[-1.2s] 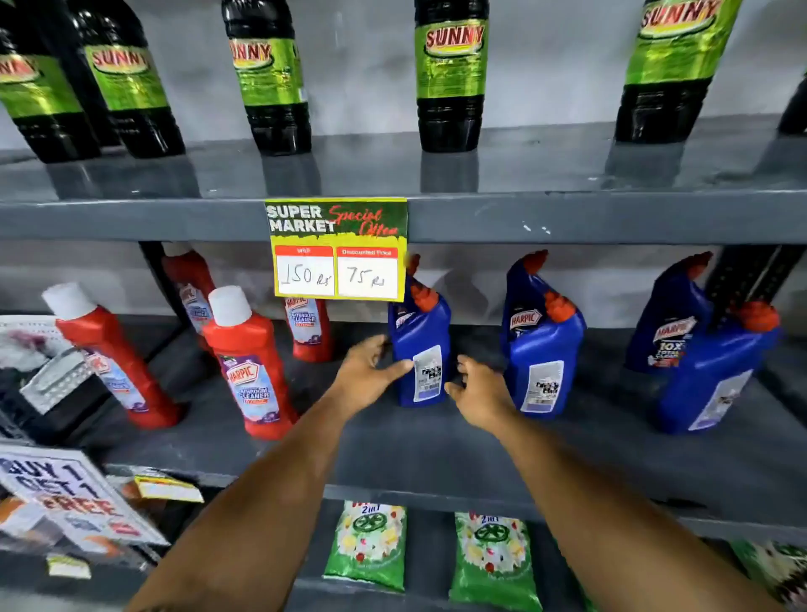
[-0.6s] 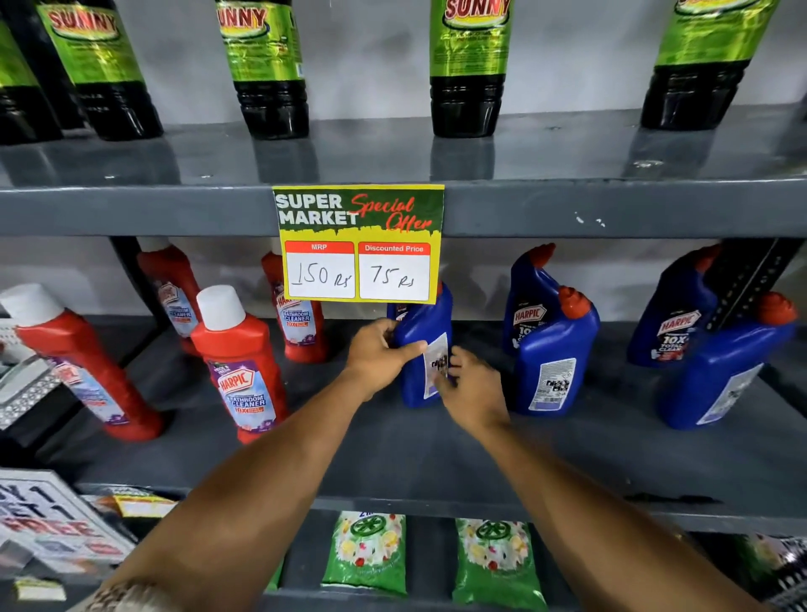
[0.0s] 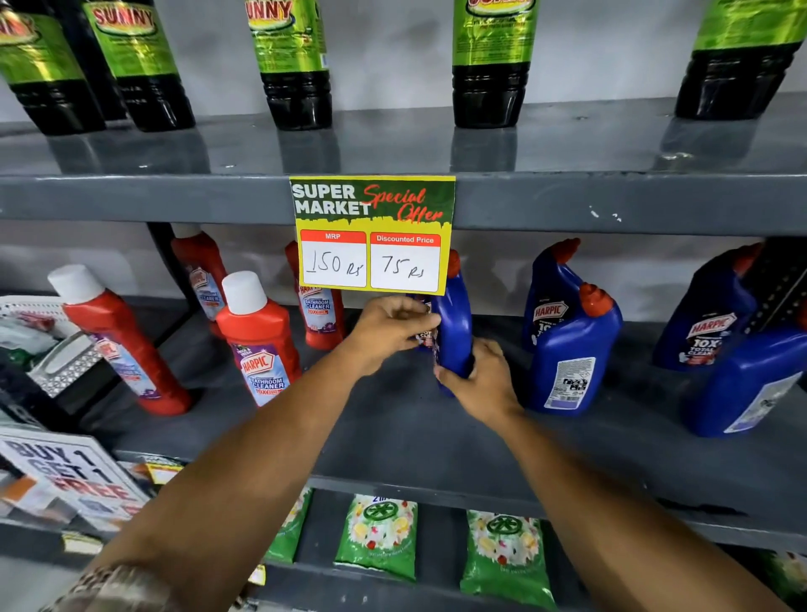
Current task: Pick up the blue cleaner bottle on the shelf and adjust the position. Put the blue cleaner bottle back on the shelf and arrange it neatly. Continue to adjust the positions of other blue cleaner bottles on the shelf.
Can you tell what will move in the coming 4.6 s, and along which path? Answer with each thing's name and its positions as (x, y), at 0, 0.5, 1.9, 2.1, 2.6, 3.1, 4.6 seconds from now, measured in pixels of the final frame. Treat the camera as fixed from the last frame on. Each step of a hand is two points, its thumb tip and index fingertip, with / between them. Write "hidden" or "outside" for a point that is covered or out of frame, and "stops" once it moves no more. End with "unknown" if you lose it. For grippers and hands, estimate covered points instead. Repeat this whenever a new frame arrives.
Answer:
blue Harpic bottle with red cap: (453, 331) (432, 353) (425, 353) stops
blue Harpic bottle with red cap: (574, 356) (574, 356) (587, 360) (590, 359) (620, 328) (617, 350) (641, 363)
left hand: (439, 323)/(432, 315) (441, 355)/(429, 323) (600, 355)/(577, 330) (596, 354)/(582, 334) (662, 309)/(604, 291) (596, 336)/(582, 316) outside/(777, 351)
right hand: (436, 370)/(450, 346) (438, 397)/(442, 357) (588, 415)/(593, 394) (582, 413)/(592, 390) (572, 366)/(609, 340) (593, 393)/(597, 354) (740, 425)/(777, 404)

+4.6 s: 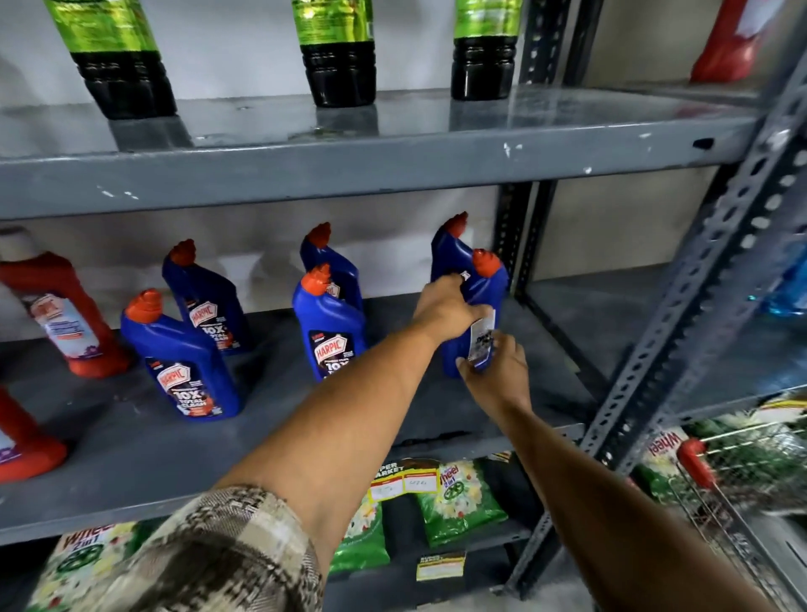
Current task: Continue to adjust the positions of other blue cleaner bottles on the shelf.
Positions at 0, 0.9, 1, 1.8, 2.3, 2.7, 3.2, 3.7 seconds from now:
blue Harpic bottle with red cap: (183, 362) (183, 362) (183, 362) (183, 362) (183, 362) (183, 362) (183, 362) (176, 378)
blue Harpic bottle with red cap: (330, 331) (330, 331) (330, 331) (330, 331) (330, 331) (329, 342) (339, 353) (339, 353)
blue Harpic bottle with red cap: (477, 318) (476, 306) (474, 311) (475, 337) stops
left hand: (491, 309)/(475, 297) (488, 291)/(467, 261) (488, 299)/(466, 274) (462, 370)/(454, 348) (315, 365)/(301, 357) (305, 365)/(321, 373) (166, 402)/(174, 392) (134, 386)/(169, 400)
right hand: (462, 361)/(490, 338) (474, 335)/(486, 305) (474, 341)/(486, 311) (500, 340)/(488, 332) (396, 386)/(392, 368) (359, 370)/(363, 337) (276, 411)/(269, 386) (197, 410)/(212, 368)

